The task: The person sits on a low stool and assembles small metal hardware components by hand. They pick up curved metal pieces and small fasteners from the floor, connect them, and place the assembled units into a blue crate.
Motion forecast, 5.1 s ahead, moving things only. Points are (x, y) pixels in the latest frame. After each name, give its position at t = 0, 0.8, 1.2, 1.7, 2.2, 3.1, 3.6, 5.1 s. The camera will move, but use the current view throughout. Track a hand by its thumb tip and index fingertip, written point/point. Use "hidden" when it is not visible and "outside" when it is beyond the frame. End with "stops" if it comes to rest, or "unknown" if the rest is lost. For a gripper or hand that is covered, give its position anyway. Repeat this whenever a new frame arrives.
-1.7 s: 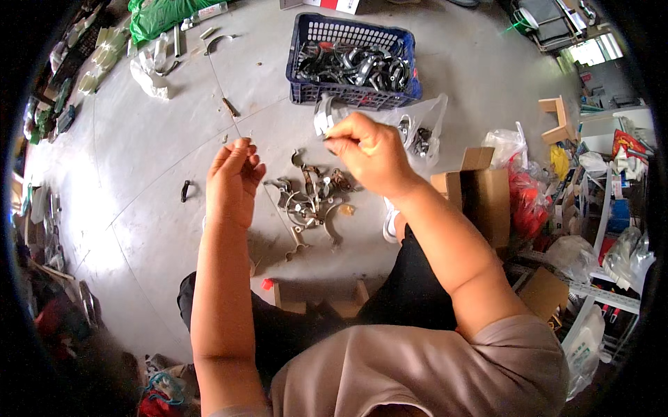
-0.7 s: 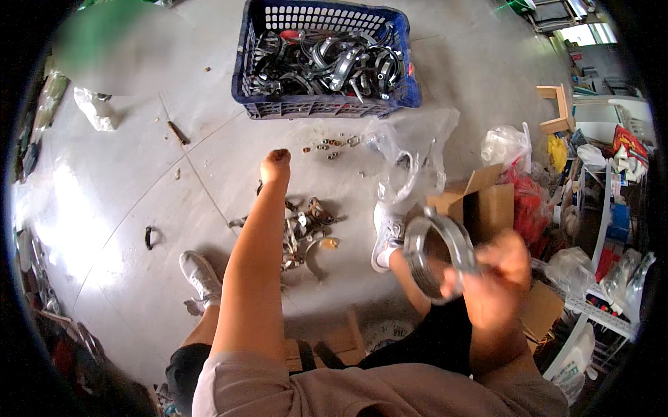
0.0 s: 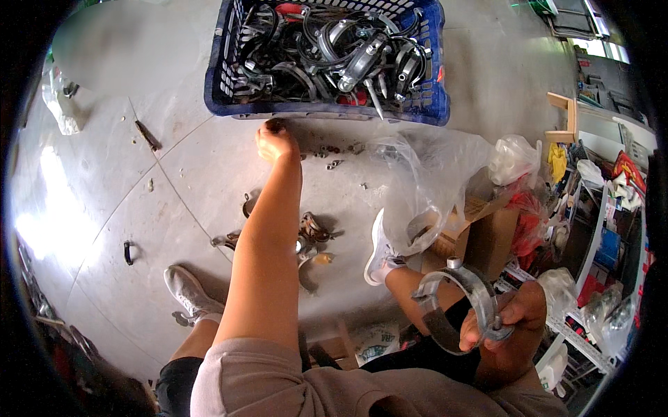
round metal pipe clamp: (459, 308) (456, 340) (382, 402) outside outside outside outside outside
left hand: (279, 128)/(276, 124) (291, 161)/(288, 162) (290, 291)/(290, 277) outside/(302, 415) outside outside outside outside
right hand: (489, 342)/(512, 312) (464, 367)/(480, 354) (384, 408)/(379, 401) outside outside outside outside outside

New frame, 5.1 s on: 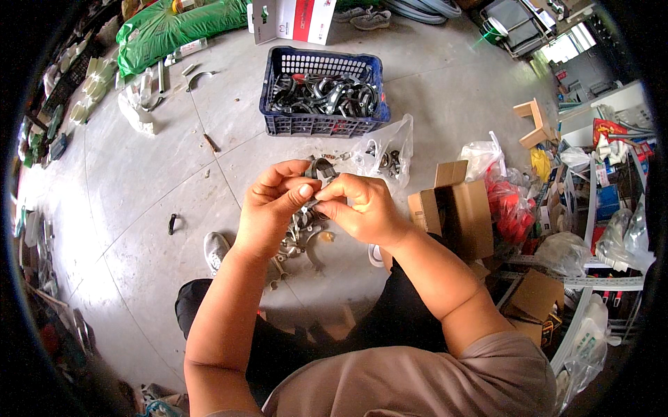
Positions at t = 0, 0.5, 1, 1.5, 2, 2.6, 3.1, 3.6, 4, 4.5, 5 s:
round metal pipe clamp: (320, 174) (318, 175) (315, 175) (314, 176) (313, 179) (310, 183) (308, 183) (308, 184) (308, 185) (319, 178) (308, 178)
left hand: (308, 189)/(307, 164) (305, 186)/(304, 163) (304, 189)/(288, 151) (300, 187)/(285, 146) (301, 193)/(293, 146) (303, 195)/(301, 152) (300, 192)/(295, 153) (299, 196)/(298, 159) (293, 193)/(296, 158) (274, 167)/(296, 170) (272, 174)/(283, 173)
right hand: (322, 206)/(326, 199) (320, 206)/(323, 199) (319, 205)/(324, 198) (319, 202)/(322, 197) (320, 203)/(323, 196) (318, 202)/(322, 188) (317, 205)/(324, 190) (317, 204)/(325, 189) (317, 206)/(331, 187) (354, 158)/(343, 139) (330, 163)/(328, 162)

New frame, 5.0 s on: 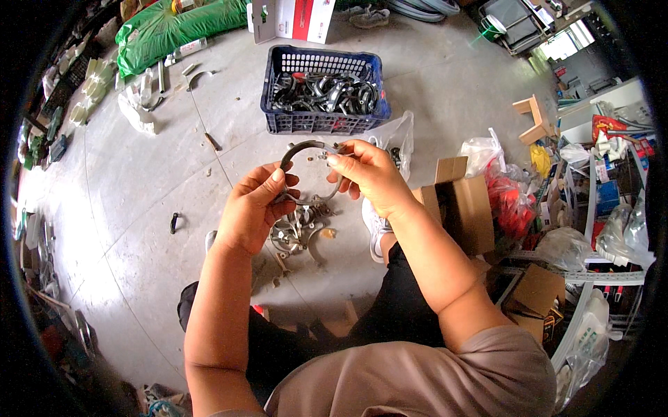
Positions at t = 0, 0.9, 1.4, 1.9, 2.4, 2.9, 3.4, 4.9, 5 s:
round metal pipe clamp: (311, 173) (307, 201) (390, 142) (407, 140) (387, 154) hidden hidden hidden hidden
curved metal half clamp: hidden hidden hidden hidden hidden hidden (289, 213) (272, 201) (277, 201)
left hand: (276, 169)/(286, 168) (260, 204)/(273, 199) (359, 184)/(332, 156) (346, 147)/(346, 146) (342, 129)/(345, 132) (268, 163)/(270, 163) (270, 256)/(264, 258) (291, 239)/(291, 236) (287, 235)/(288, 232)
right hand: (333, 157)/(330, 157) (321, 181)/(315, 192) (398, 141)/(381, 141) (417, 145)/(413, 145) (397, 153)/(399, 160) (374, 176)/(373, 175) (323, 202)/(314, 200) (280, 209)/(283, 211) (284, 204)/(280, 205)

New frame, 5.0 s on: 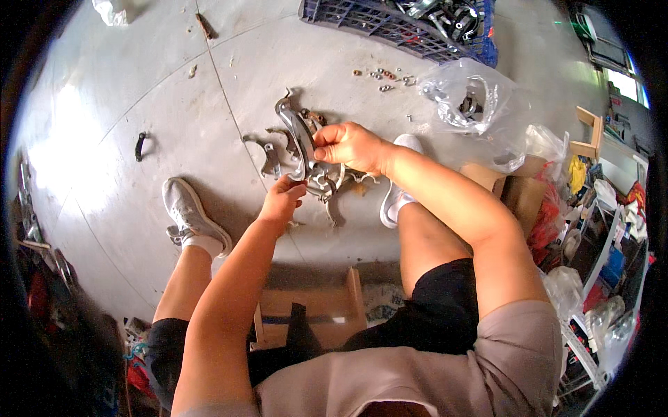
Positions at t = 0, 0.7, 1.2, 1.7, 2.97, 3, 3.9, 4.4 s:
curved metal half clamp: (299, 139) (364, 154) (346, 172) (350, 210) (254, 279) (252, 275) (198, 280) (225, 278)
left hand: (303, 186)/(304, 177) (284, 229)/(288, 213) (273, 211)/(273, 199) (256, 233)/(266, 215) (188, 228)/(211, 221) (180, 226)/(210, 212) (133, 230)/(151, 216) (161, 224)/(181, 212)
right hand: (313, 156)/(306, 155) (382, 146)/(363, 150) (366, 161)/(342, 162) (364, 159)/(339, 159) (325, 250)/(328, 237) (317, 248)/(321, 234) (360, 139)/(360, 126) (457, 91)/(475, 83)

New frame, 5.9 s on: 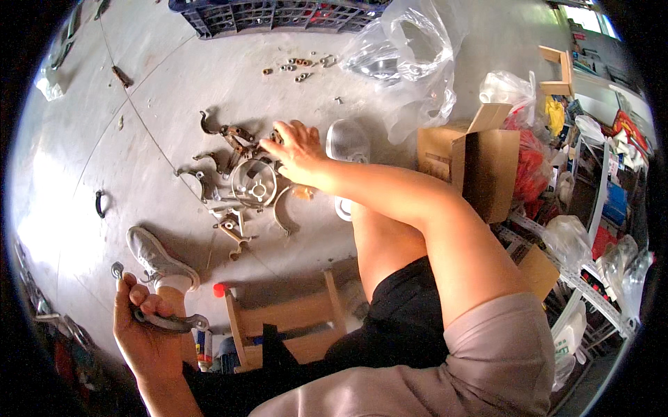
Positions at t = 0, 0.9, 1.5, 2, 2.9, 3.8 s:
curved metal half clamp: (159, 319) (144, 283) (150, 257) (142, 150) outside hidden
clear plastic bag of clamps: (402, 60) (420, 70) (408, 85) stops
blue plastic crate of clamps: (282, 16) (282, 16) (282, 16) outside outside outside
left hand: (119, 284)/(126, 275) (111, 239)/(120, 230) (122, 213)/(131, 209) (172, 149)/(174, 151) (211, 3)/(213, 7) outside
right hand: (283, 159)/(269, 141) (410, 79)/(398, 69) (377, 17)/(379, 34) (398, 13)/(392, 27) (411, 12)/(397, 26) outside

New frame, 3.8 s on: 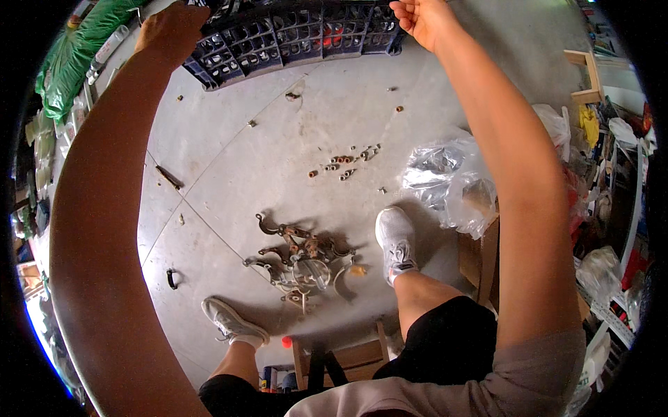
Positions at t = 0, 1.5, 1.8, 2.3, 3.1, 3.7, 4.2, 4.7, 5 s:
curved metal half clamp: (139, 15) (221, 116) (220, 97) (212, 74) (255, 123) (222, 305) outside outside outside
blue plastic crate of clamps: (292, 36) (296, 60) (295, 62) (289, 54) (275, 27) stops
small dark bolt: (293, 96) (293, 96) (293, 96) (293, 96) (297, 137) (257, 402) hidden outside outside
left hand: (190, 35)/(194, 24) (221, 137)/(215, 129) (208, 124)/(207, 114) (203, 96)/(206, 83) (260, 139)/(255, 141) (269, 326)/(259, 310) outside outside outside/(284, 414)
right hand: outside/(401, 2) (408, 71)/(406, 88) (409, 51)/(406, 66) (396, 36)/(392, 50) (309, 143)/(308, 141) (266, 322)/(277, 319) outside outside outside

